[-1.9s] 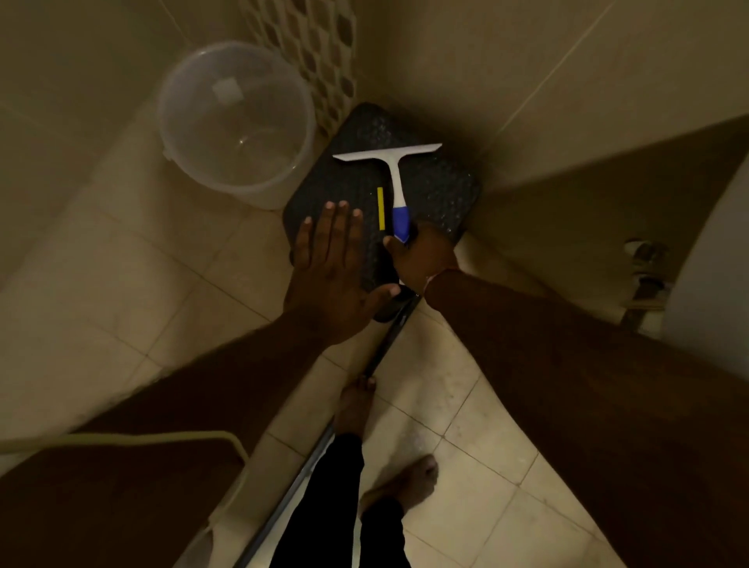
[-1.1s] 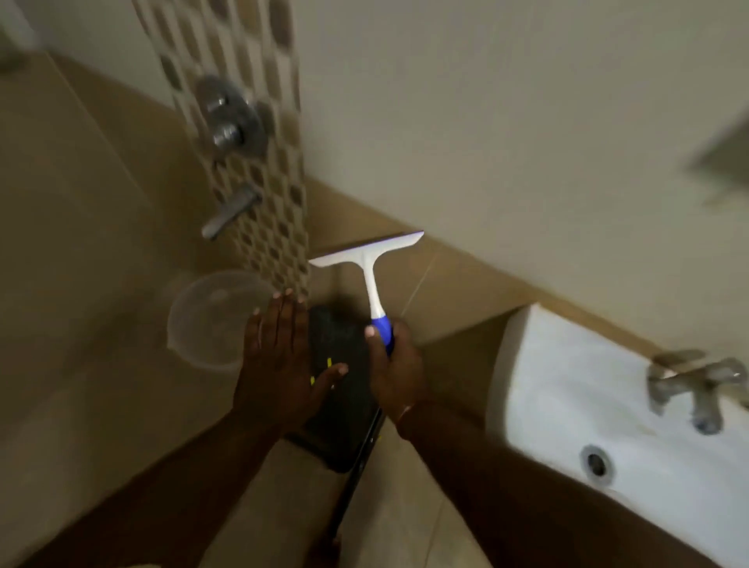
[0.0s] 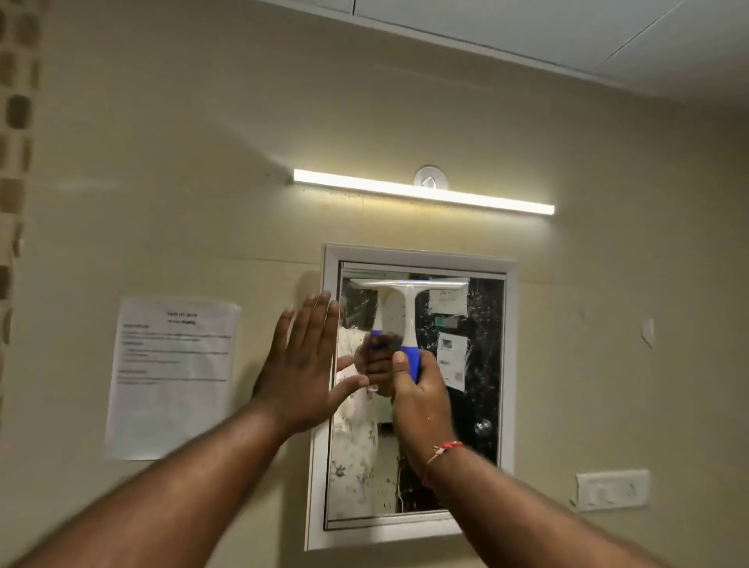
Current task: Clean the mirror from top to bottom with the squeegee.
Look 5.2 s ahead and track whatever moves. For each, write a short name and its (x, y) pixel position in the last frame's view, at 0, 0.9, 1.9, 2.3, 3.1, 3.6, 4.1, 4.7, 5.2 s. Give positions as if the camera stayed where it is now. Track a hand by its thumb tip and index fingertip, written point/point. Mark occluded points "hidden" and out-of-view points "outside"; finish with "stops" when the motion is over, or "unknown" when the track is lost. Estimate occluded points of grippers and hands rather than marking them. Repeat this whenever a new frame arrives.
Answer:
white squeegee with blue handle: (410, 326) (407, 309) (401, 349) (397, 396) (389, 514) (388, 552) outside (425, 411) (471, 303)
left hand: (364, 373)/(330, 304) (363, 347)/(329, 277) (328, 324)/(327, 279) (324, 356)/(323, 310) (316, 454)/(319, 402) (306, 481)/(317, 431) (311, 492)/(317, 440) (317, 381)/(321, 334) (322, 302)/(333, 256)
right hand: (402, 354)/(394, 354) (408, 322)/(394, 337) (400, 369)/(393, 380) (396, 418)/(392, 427) (390, 545)/(389, 563) outside outside (424, 435)/(417, 454) (473, 314)/(464, 337)

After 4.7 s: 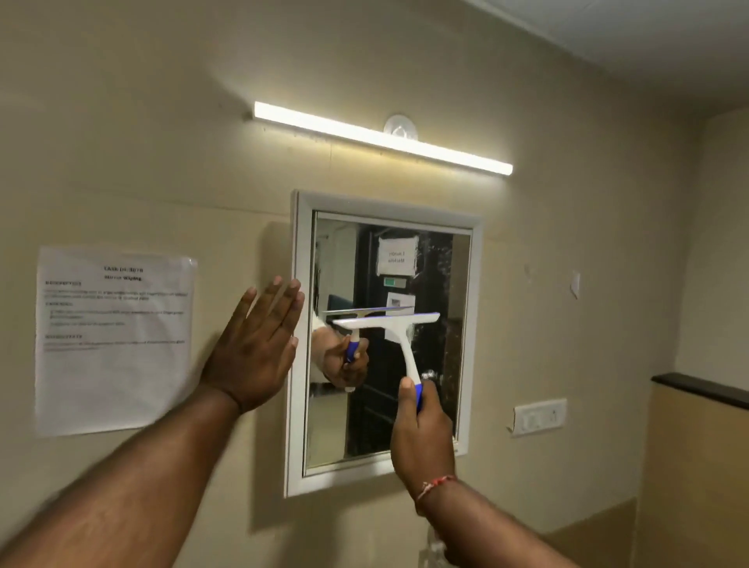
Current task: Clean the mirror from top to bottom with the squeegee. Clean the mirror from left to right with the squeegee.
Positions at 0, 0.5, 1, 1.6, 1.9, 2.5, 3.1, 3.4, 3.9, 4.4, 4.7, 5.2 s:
white squeegee with blue handle: (408, 357) (449, 255) (449, 256) (455, 262) (456, 277) (450, 399) (444, 461) (442, 483) (446, 480) (433, 362) (452, 284) (398, 272)
left hand: (293, 336)/(296, 288) (295, 254)/(307, 204) (290, 263)/(304, 209) (294, 264)/(303, 210) (292, 271)/(304, 213) (295, 345)/(296, 298) (287, 418)/(292, 373) (291, 427)/(291, 387) (287, 435)/(290, 392) (292, 343)/(295, 298) (298, 260)/(301, 218) (279, 278)/(294, 217)
right hand: (407, 380)/(399, 397) (451, 265)/(440, 287) (452, 264)/(442, 284) (458, 267)/(448, 287) (459, 283)/(449, 305) (453, 414)/(446, 434) (446, 483)/(446, 508) (445, 507)/(444, 536) (451, 500)/(451, 532) (439, 383)/(435, 411) (453, 300)/(441, 327) (410, 289)/(417, 309)

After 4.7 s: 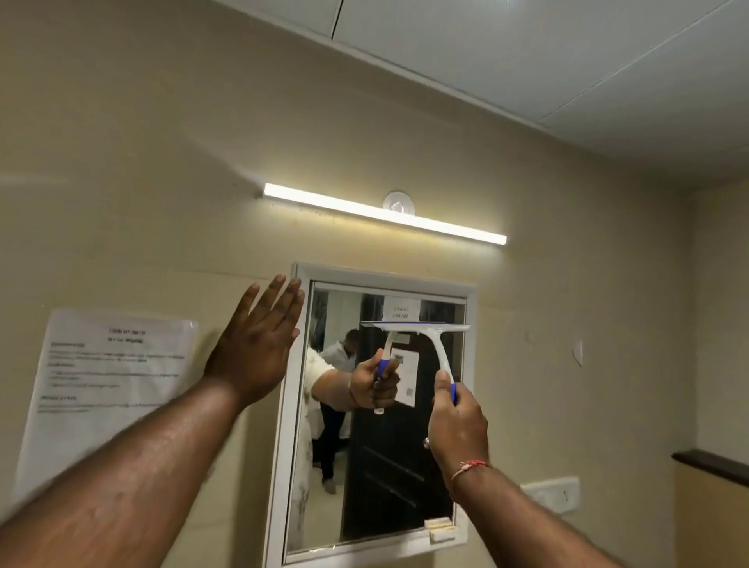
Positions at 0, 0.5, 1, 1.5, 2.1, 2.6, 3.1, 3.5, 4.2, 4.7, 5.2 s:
white squeegee with blue handle: (442, 356) (388, 343) (346, 352) (348, 352) (373, 354) (446, 357) (484, 359) (495, 359) (419, 398) (344, 420) (351, 421)
left hand: (292, 329)/(298, 288) (273, 345)/(290, 287) (276, 347)/(295, 291) (277, 348)/(297, 291) (277, 349)/(295, 294) (277, 347)/(296, 295) (279, 348)/(294, 298) (280, 349)/(294, 299) (271, 373)/(294, 314) (266, 408)/(290, 348) (268, 417)/(290, 356)
right hand: (443, 373)/(431, 401) (400, 361)/(407, 382) (360, 356)/(373, 332) (360, 353)/(378, 354) (388, 356)/(399, 352) (459, 362)/(485, 375) (498, 363)/(528, 380) (509, 362)/(543, 378) (432, 401)/(459, 412) (353, 427)/(376, 428) (363, 427)/(381, 426)

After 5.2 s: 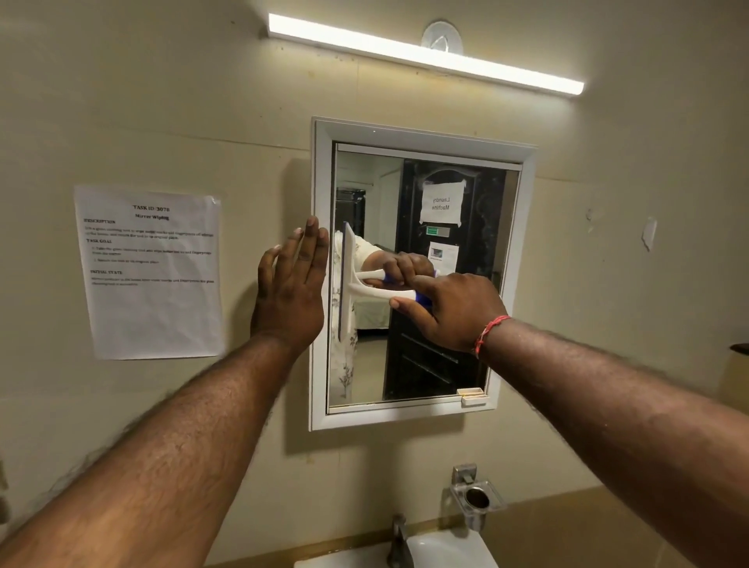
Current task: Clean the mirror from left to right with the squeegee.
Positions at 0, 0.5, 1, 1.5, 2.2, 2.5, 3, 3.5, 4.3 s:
white squeegee with blue handle: (385, 294) (477, 304) (529, 307) (540, 309) (392, 377) (375, 379) (369, 375) (373, 376) (514, 371)
left hand: (301, 289)/(317, 228) (304, 293)/(317, 232) (303, 294)/(317, 237) (298, 301)/(315, 245) (298, 330)/(313, 279) (302, 346)/(313, 301) (307, 351)/(313, 307) (306, 355)/(314, 310) (315, 355)/(319, 316)
right hand: (397, 298)/(417, 300) (489, 310)/(518, 322) (544, 314)/(576, 327) (554, 314)/(585, 327) (409, 382)/(440, 393) (389, 384)/(417, 395) (384, 379)/(412, 387) (385, 380)/(411, 388) (528, 377)/(558, 387)

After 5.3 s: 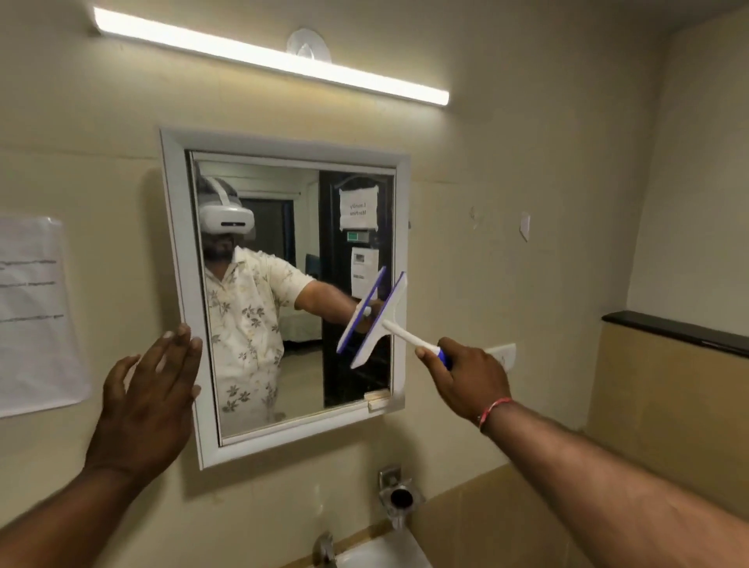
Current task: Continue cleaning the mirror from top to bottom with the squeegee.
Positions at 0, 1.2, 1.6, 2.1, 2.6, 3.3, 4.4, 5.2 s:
white squeegee with blue handle: (410, 337) (367, 196) (367, 237) (370, 338) (370, 407) (362, 426) (317, 196) (331, 305)
left hand: (188, 384)/(191, 339) (192, 297)/(168, 150) (201, 309)/(166, 165) (203, 365)/(174, 235) (212, 416)/(185, 306) (206, 429)/(183, 322) (208, 325)/(168, 197) (209, 366)/(174, 250)
right hand: (423, 348)/(450, 369) (370, 198)/(359, 230) (369, 240)/(359, 267) (373, 346)/(364, 376) (370, 415)/(360, 444) (364, 436)/(355, 471) (318, 201)/(312, 229) (330, 312)/(321, 337)

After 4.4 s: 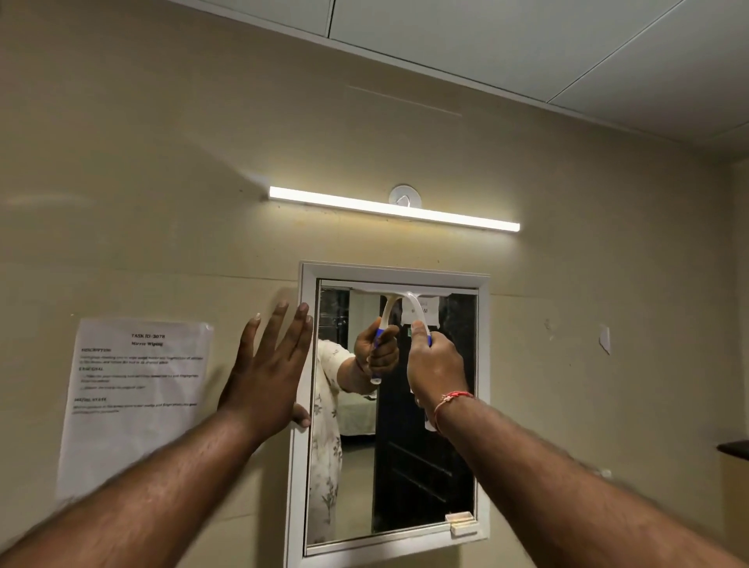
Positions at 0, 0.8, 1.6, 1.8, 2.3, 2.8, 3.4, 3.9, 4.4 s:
white squeegee with blue handle: (419, 315) (426, 414) outside outside (413, 480) (392, 318) (387, 316) (383, 357) (378, 487)
left hand: (315, 424)/(304, 314) (311, 465)/(301, 356) (296, 541)/(297, 428) (297, 539)/(297, 429) (287, 531)/(290, 405) (313, 404)/(305, 302) (313, 404)/(302, 305) (311, 441)/(301, 334) (282, 558)/(292, 437)
right hand: (420, 321)/(411, 342) (426, 422)/(416, 447) outside outside (413, 497)/(404, 536) (390, 321)/(374, 346) (387, 319)/(373, 338) (384, 364)/(372, 382) (377, 499)/(367, 530)

